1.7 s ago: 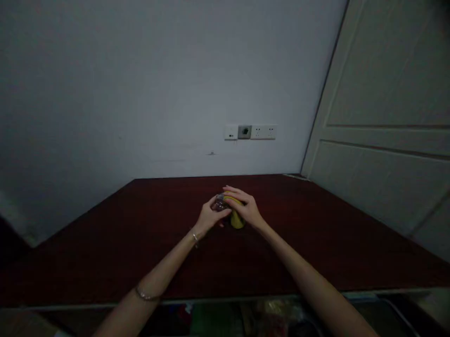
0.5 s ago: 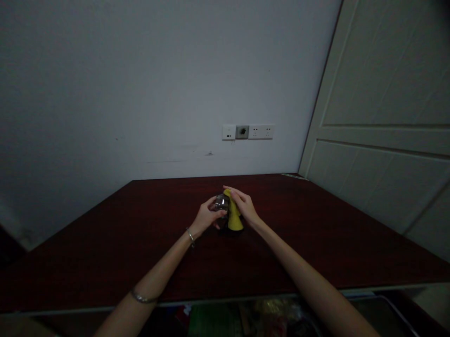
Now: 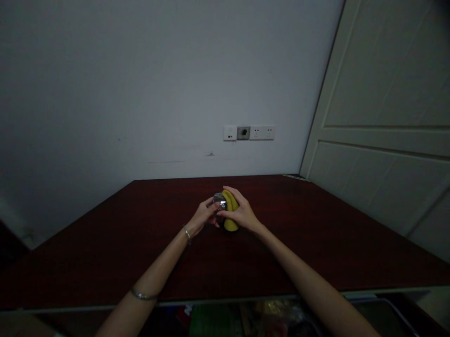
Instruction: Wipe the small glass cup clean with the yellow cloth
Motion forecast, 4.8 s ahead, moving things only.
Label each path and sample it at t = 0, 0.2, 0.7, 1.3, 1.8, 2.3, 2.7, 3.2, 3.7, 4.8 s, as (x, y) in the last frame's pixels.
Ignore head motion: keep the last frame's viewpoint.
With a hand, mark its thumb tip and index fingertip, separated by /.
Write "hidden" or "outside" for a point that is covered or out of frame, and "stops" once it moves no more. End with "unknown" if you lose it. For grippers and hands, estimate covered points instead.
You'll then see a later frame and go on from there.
small glass cup: (220, 202) (222, 198) (218, 203) (220, 211) (219, 211) (219, 211) (223, 207) stops
yellow cloth: (231, 210) (232, 208) (229, 214) (225, 207) (231, 213) (230, 211) (235, 218) stops
left hand: (221, 204)/(223, 200) (222, 209)/(223, 199) (227, 211)/(222, 200) (229, 221)/(223, 196) (230, 221)/(224, 198) stops
right hand: (220, 214)/(224, 188) (224, 202)/(229, 186) (224, 200)/(223, 190) (225, 208)/(218, 199) (223, 206)/(217, 199) (224, 207)/(217, 199) (229, 196)/(224, 190) (229, 196)/(224, 192) (226, 200)/(222, 195) (226, 200)/(222, 195)

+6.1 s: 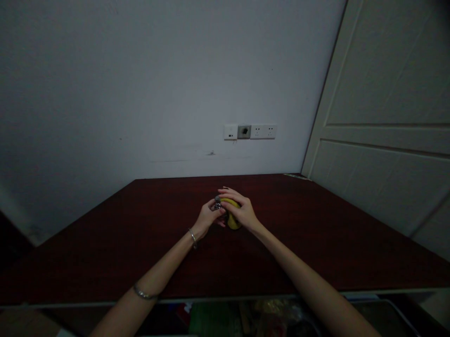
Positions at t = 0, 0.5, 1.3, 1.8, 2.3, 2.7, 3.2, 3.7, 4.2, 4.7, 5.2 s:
yellow cloth: (233, 214) (232, 213) (232, 209) (235, 216) (237, 218) (233, 219) (234, 220) (235, 218) (234, 216) (225, 202) (224, 205)
left hand: (227, 210)/(224, 202) (224, 209)/(224, 201) (227, 213)/(226, 204) (230, 220)/(225, 200) (231, 221)/(225, 199) (231, 217)/(227, 203) (232, 215)/(229, 206) (229, 211)/(230, 207) (227, 210)/(229, 205) (230, 213)/(224, 203) (230, 214)/(227, 206)
right hand: (224, 203)/(220, 197) (226, 207)/(222, 189) (222, 206)/(227, 184) (230, 196)/(222, 188) (226, 199)/(219, 196) (226, 200)/(218, 196) (226, 203)/(218, 198) (228, 203)/(220, 197) (227, 204)/(220, 198) (224, 208)/(216, 204) (224, 212)/(214, 209)

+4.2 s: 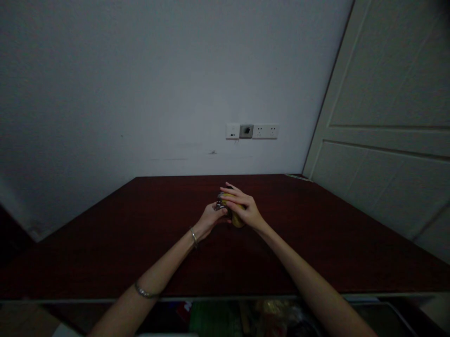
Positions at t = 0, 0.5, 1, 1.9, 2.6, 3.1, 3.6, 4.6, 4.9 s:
yellow cloth: (236, 215) (226, 202) (226, 205) (235, 208) (236, 208) (236, 218) (238, 218) (230, 199) (237, 219)
left hand: (229, 210)/(230, 205) (231, 213)/(226, 203) (231, 213)/(228, 205) (228, 206)/(230, 210) (231, 218)/(227, 195) (234, 214)/(226, 198) (235, 216)/(227, 199) (233, 216)/(225, 199) (235, 215)/(224, 197)
right hand: (228, 204)/(222, 198) (225, 208)/(218, 203) (225, 211)/(216, 208) (224, 217)/(225, 186) (227, 204)/(227, 186) (228, 203)/(221, 196) (228, 199)/(223, 195) (226, 205)/(219, 200) (229, 198)/(223, 193)

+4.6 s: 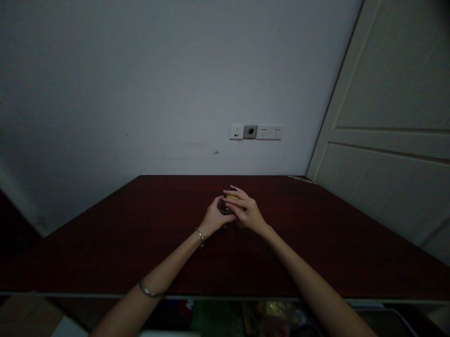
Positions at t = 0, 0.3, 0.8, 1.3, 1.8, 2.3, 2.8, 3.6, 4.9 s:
small glass cup: (224, 207) (226, 206) (226, 204) (228, 205) (225, 201) (228, 198) (228, 203) (224, 208) (227, 204)
yellow cloth: (233, 199) (241, 220) (239, 217) (240, 217) (235, 208) (238, 207) (238, 213) stops
left hand: (236, 216)/(228, 199) (238, 215)/(227, 197) (235, 214)/(231, 200) (235, 215)/(230, 199) (230, 207)/(227, 200) (228, 214)/(225, 193) (233, 218)/(228, 196) (235, 218)/(229, 198) (232, 208)/(231, 203)
right hand: (230, 205)/(222, 200) (232, 198)/(226, 193) (234, 199)/(228, 194) (235, 196)/(228, 191) (226, 216)/(229, 183) (228, 207)/(233, 183) (237, 196)/(228, 187) (230, 204)/(223, 199) (237, 197)/(228, 194)

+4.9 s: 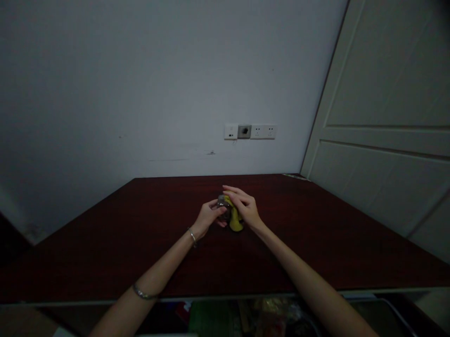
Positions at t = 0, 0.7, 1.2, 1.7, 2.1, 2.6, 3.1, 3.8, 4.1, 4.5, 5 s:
left hand: (228, 208)/(227, 203) (226, 210)/(227, 204) (224, 202)/(224, 202) (224, 207)/(223, 198) (230, 217)/(224, 195) (231, 217)/(225, 197) (231, 217)/(225, 199) (231, 217)/(224, 198) (230, 215)/(225, 200) (232, 217)/(227, 199) (233, 224)/(228, 200)
right hand: (231, 197)/(223, 194) (227, 204)/(219, 200) (223, 215)/(225, 184) (225, 205)/(229, 182) (223, 204)/(225, 187) (227, 203)/(220, 198) (225, 207)/(217, 202) (226, 205)/(217, 200) (224, 209)/(216, 205) (232, 200)/(222, 194) (235, 194)/(225, 193)

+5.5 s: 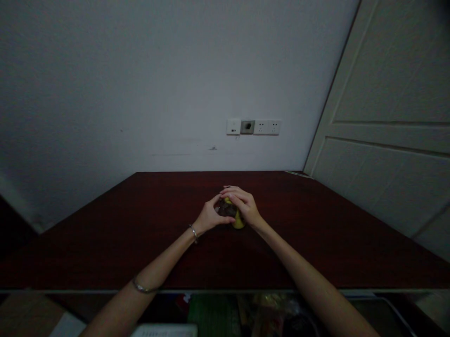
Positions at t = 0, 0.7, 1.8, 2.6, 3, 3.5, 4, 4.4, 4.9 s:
small glass cup: (224, 208) (221, 198) (222, 203) (224, 205) (219, 205) (221, 205) (224, 201) stops
yellow cloth: (238, 216) (231, 206) (235, 215) stops
left hand: (234, 221)/(229, 194) (226, 202)/(226, 199) (231, 216)/(227, 197) (234, 218)/(229, 196) (230, 213)/(226, 199) (232, 215)/(227, 199) (233, 210)/(230, 199) (231, 213)/(228, 199) (233, 215)/(229, 198)
right hand: (231, 196)/(222, 198) (219, 218)/(219, 186) (228, 199)/(219, 191) (232, 195)/(223, 192) (224, 208)/(214, 203) (226, 204)/(217, 201) (232, 195)/(223, 190) stops

